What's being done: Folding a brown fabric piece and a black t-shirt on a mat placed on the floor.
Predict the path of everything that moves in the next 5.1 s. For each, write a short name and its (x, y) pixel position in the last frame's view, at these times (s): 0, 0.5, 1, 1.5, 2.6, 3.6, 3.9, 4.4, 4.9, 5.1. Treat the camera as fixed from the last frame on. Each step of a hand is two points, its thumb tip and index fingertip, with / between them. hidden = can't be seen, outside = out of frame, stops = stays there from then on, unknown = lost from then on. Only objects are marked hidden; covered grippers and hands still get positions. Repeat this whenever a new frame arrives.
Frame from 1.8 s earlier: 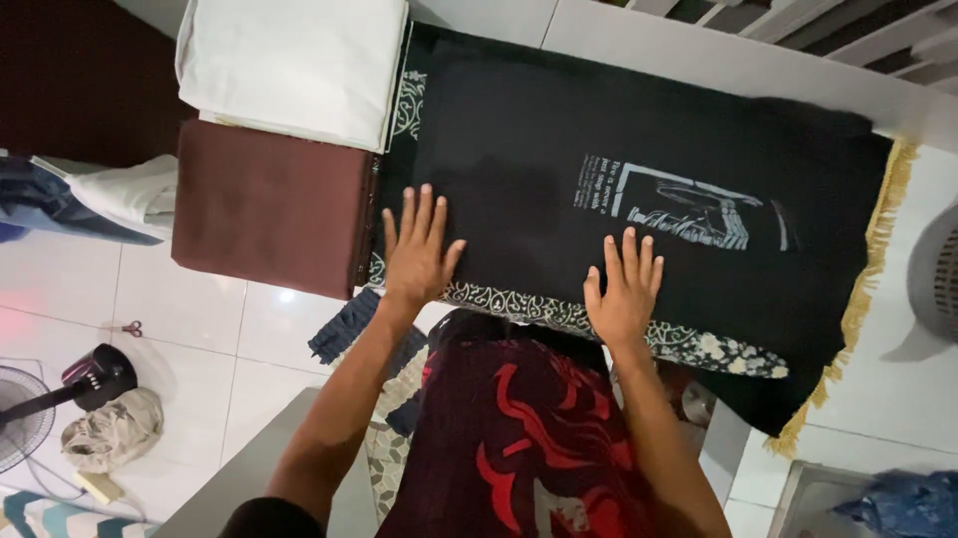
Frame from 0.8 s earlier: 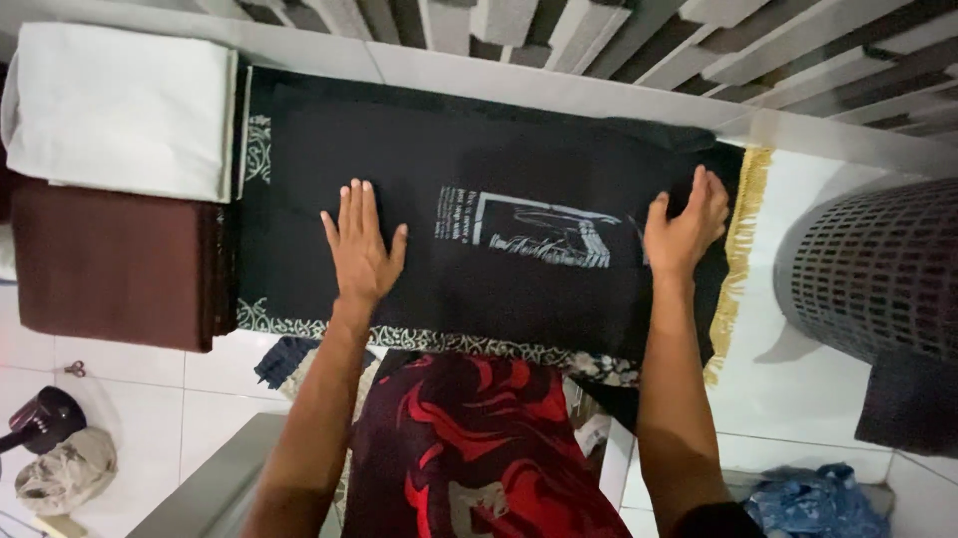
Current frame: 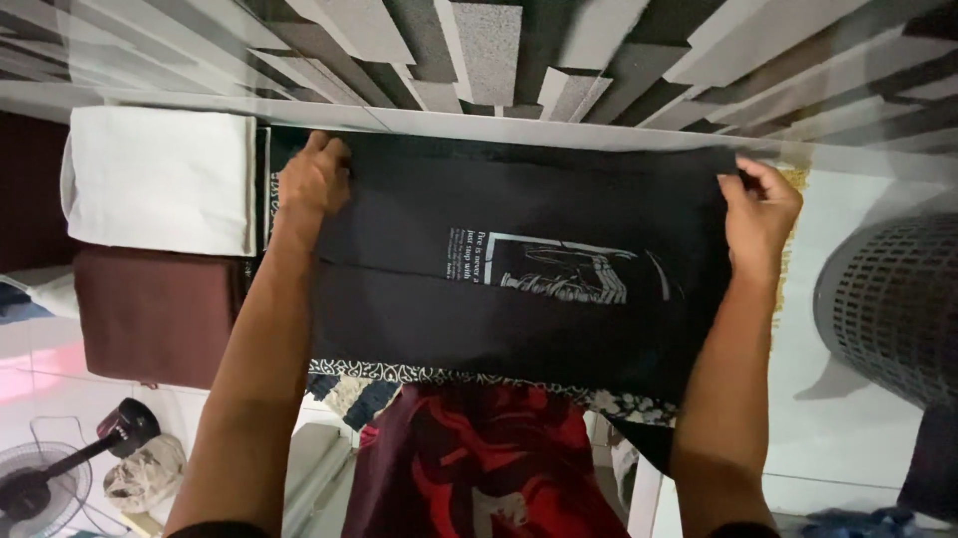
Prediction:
black t-shirt: (527, 262) (533, 292) (524, 300) (501, 299) (501, 303) (503, 299) (512, 304) (537, 301) (517, 301) (506, 312)
left hand: (340, 173)/(344, 155) (330, 194)/(328, 179) (328, 262)/(297, 259) (298, 290)/(265, 283) (292, 306)/(267, 302) (353, 302)/(330, 290) (585, 381)/(604, 344) (596, 400)/(612, 388) (575, 383)/(587, 369) (586, 346)/(586, 330)
right hand: (726, 179)/(735, 163) (754, 250)/(763, 235) (716, 337)/(729, 340) (697, 369)/(716, 367) (674, 401)/(696, 406) (717, 338)/(727, 350) (674, 382)/(702, 387) (674, 408)/(702, 381) (665, 419)/(668, 395) (678, 372)/(682, 376)

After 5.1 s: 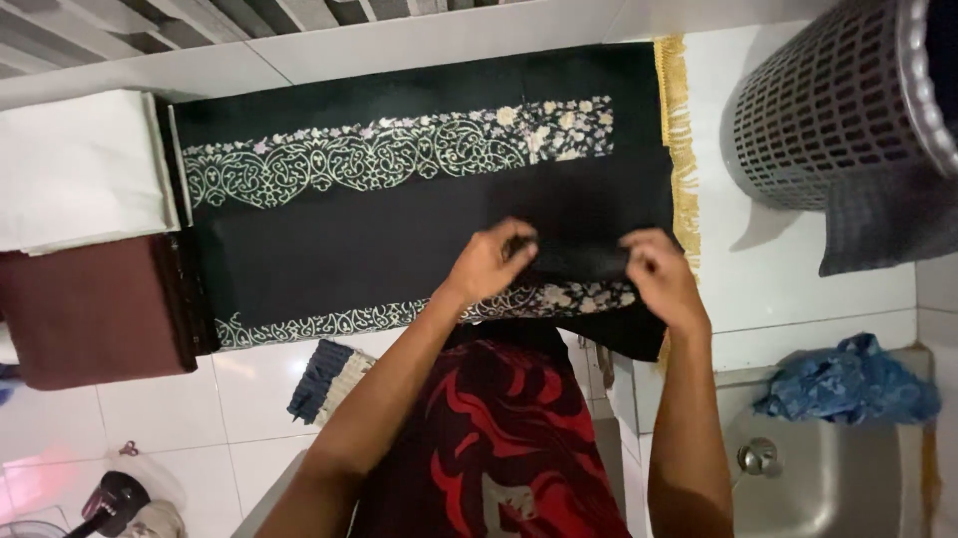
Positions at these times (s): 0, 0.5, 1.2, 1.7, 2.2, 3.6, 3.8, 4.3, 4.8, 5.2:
left hand: (533, 255)/(530, 242) (510, 231)/(514, 204) (520, 252)/(510, 205) (539, 249)/(529, 203) (537, 248)/(526, 202) (251, 215)/(236, 208) (261, 221)/(249, 208) (273, 229)/(259, 209) (311, 224)/(268, 192) (295, 254)/(238, 211)
right hand: (623, 260)/(627, 262) (616, 219)/(626, 211) (605, 231)/(617, 193) (613, 199)/(633, 171) (606, 202)/(620, 170) (535, 223)/(542, 190) (535, 224)/(543, 189) (536, 222)/(543, 188) (538, 220)/(544, 185) (541, 213)/(546, 180)

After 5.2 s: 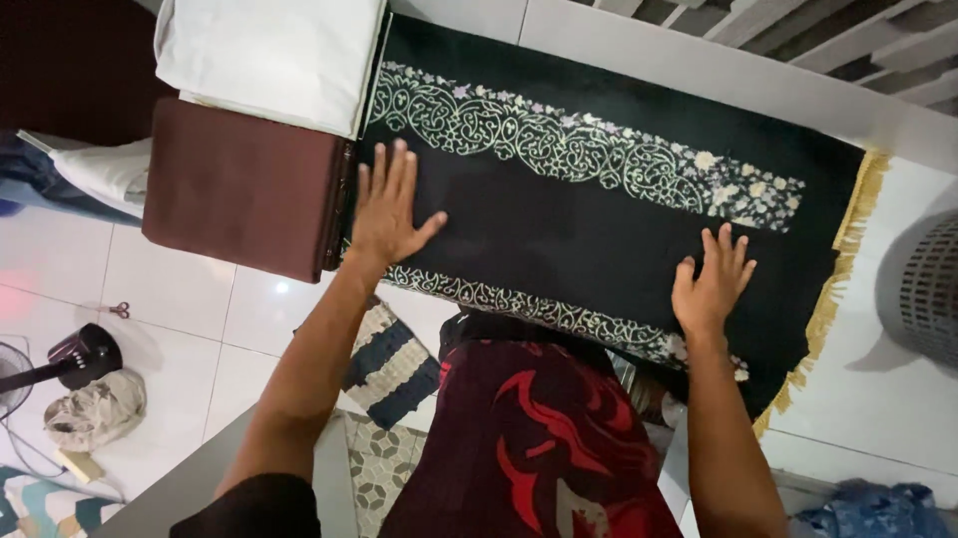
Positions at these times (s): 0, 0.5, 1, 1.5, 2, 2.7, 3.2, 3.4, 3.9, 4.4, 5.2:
black t-shirt: (587, 247) (587, 247) (587, 247) (587, 247) (587, 247) (587, 247) (587, 247) (587, 247) (587, 247) (599, 252) (632, 256)
left hand: (446, 214)/(409, 154) (508, 233)/(493, 183) (470, 207)/(432, 164) (456, 207)/(417, 166) (457, 202)/(420, 161) (627, 259)/(632, 216) (509, 214)/(493, 169) (440, 197)/(417, 156) (413, 226)/(381, 203) (419, 221)/(388, 208) (573, 288)/(576, 251)
right hand: (685, 259)/(703, 231) (563, 253)/(572, 218) (732, 259)/(751, 229) (765, 252)/(802, 227) (786, 281)/(832, 261) (675, 254)/(701, 220) (647, 254)/(672, 218) (650, 255)/(673, 218) (547, 256)/(550, 225) (450, 224)/(458, 197) (595, 235)/(595, 211)

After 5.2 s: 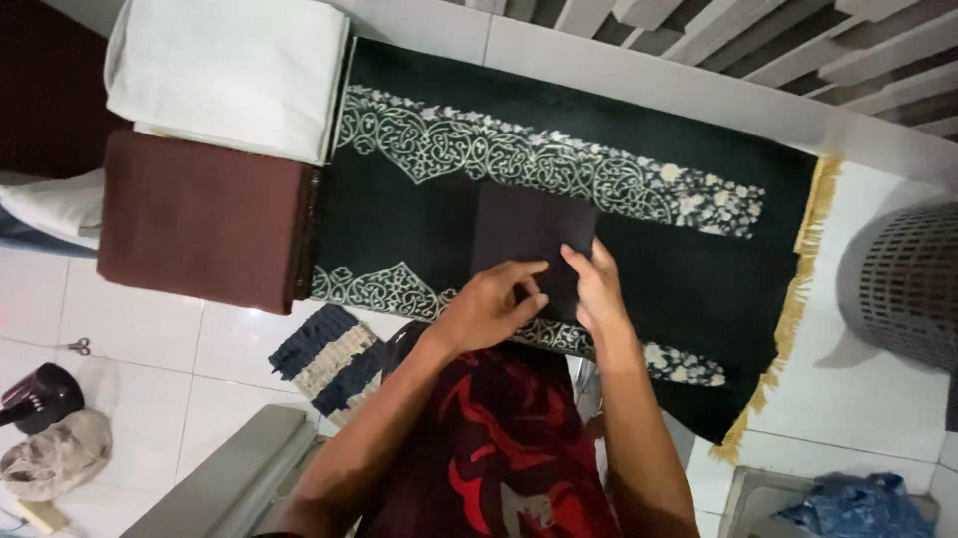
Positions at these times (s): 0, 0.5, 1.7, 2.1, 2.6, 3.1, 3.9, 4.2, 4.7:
black t-shirt: (606, 266) (611, 267) (606, 268) (607, 270) (618, 270) (648, 280) stops
left hand: (542, 304)/(545, 267) (529, 251)/(514, 204) (519, 250)/(507, 204) (525, 250)/(508, 205) (531, 257)/(512, 206) (527, 251)/(517, 208) (528, 260)/(525, 218) (532, 264)/(516, 219) (572, 300)/(572, 253)
right hand: (565, 248)/(564, 224) (592, 257)/(597, 231) (603, 267)/(606, 252) (604, 267)/(615, 250) (610, 275)/(637, 240) (583, 263)/(599, 235) (538, 259)/(565, 223) (580, 253)/(603, 220) (620, 321)/(627, 314)

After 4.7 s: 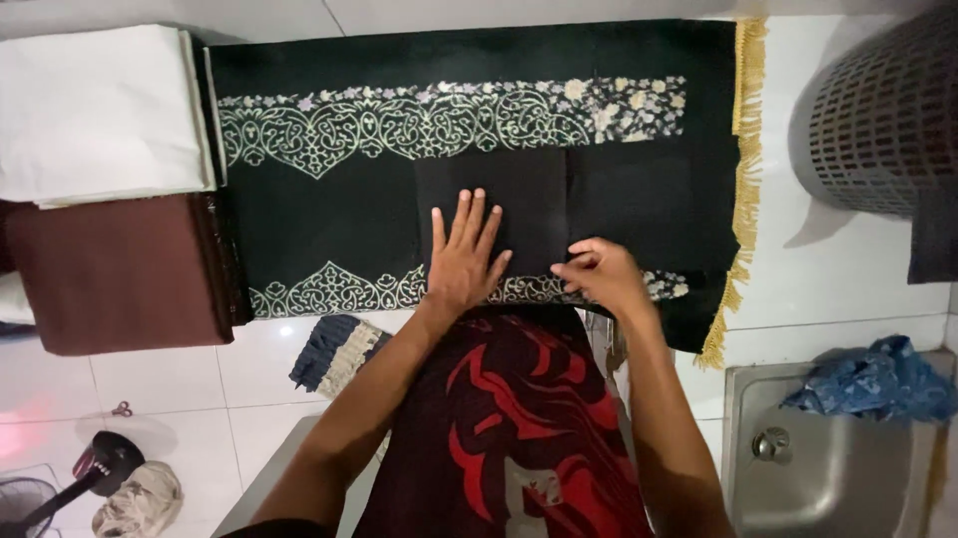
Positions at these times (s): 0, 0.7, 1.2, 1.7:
left hand: (507, 254)/(495, 207) (465, 207)/(427, 157) (457, 226)/(411, 181) (443, 201)/(411, 162)
right hand: (563, 264)/(570, 255) (484, 222)/(504, 175) (495, 196)/(530, 157) (501, 195)/(534, 155)

